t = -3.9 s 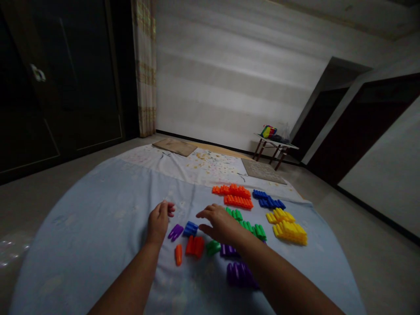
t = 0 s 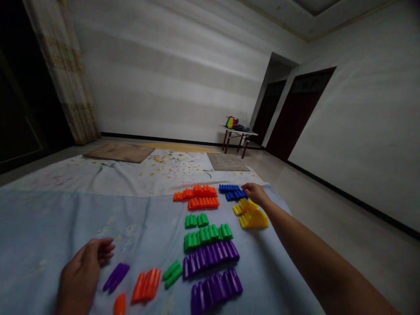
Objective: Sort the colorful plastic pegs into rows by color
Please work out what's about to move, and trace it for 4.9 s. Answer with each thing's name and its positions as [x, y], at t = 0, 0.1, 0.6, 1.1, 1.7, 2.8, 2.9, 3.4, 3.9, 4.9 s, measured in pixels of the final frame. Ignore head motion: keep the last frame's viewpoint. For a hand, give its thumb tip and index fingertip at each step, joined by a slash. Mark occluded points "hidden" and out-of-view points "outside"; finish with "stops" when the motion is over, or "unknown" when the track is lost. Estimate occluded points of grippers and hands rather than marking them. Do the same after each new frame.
pair of purple plastic pegs: [116, 277] [116, 277] [116, 277] [138, 255] [245, 235] [249, 247] [243, 245] [229, 249] [225, 251] hidden
right hand: [247, 191]/[241, 188] [242, 195]/[236, 193] [142, 266]/[125, 263] [141, 265]/[135, 246] [244, 239]/[241, 225] [248, 252]/[246, 235] [243, 252]/[240, 235] [225, 256]/[221, 239] [219, 262]/[215, 243] unknown

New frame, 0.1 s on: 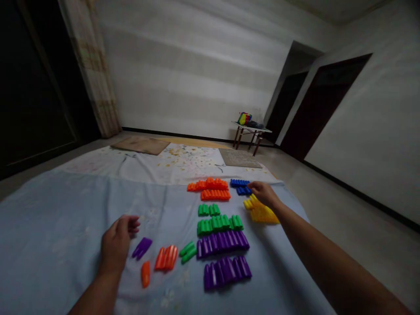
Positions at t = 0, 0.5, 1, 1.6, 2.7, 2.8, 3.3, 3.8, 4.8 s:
pair of purple plastic pegs: [142, 249] [142, 249] [157, 234] [255, 227] [258, 239] [252, 236] [239, 238] [235, 239] hidden
right hand: [253, 190]/[246, 188] [161, 243]/[148, 239] [161, 243]/[155, 226] [254, 231]/[251, 218] [257, 244]/[256, 228] [252, 243]/[250, 227] [235, 244]/[231, 228] [229, 248]/[225, 231] unknown

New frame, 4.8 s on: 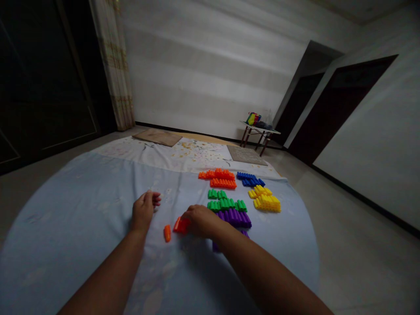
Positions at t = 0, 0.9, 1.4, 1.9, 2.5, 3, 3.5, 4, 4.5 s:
pair of orange plastic pegs: hidden [185, 217] [223, 181] [222, 182] [221, 182] hidden hidden hidden hidden
pair of orange plastic pegs: [178, 225] [178, 225] [178, 225] [178, 225] [178, 225] [174, 227] [184, 213] [229, 181] [229, 183]

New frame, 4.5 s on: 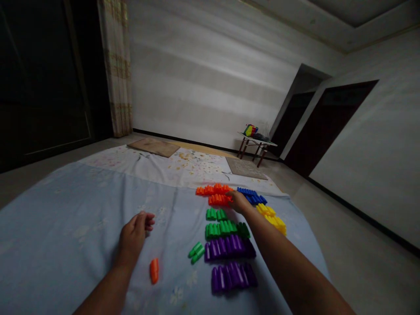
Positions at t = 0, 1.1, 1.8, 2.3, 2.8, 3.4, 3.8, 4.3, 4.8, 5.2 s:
single orange plastic peg: [154, 270] [170, 257] [206, 214] [234, 198] [229, 201] hidden hidden hidden hidden hidden
pair of green plastic pegs: [196, 253] [196, 253] [196, 253] [196, 253] [196, 253] [196, 253] [196, 253] [196, 253] [198, 246] [193, 241]
left hand: [146, 212]/[153, 217] [145, 213]/[153, 217] [145, 212]/[152, 217] [147, 212]/[152, 216] [147, 212]/[152, 217] [145, 212]/[152, 216] [145, 212]/[150, 216] [159, 214]/[160, 219] [204, 251]/[199, 241] [186, 244]/[198, 233]
right hand: [231, 202]/[225, 195] [178, 254]/[168, 253] [205, 221]/[202, 207] [234, 202]/[229, 192] [227, 200]/[223, 197] [232, 195]/[228, 194] [253, 218]/[249, 217] [266, 241]/[260, 237] stops

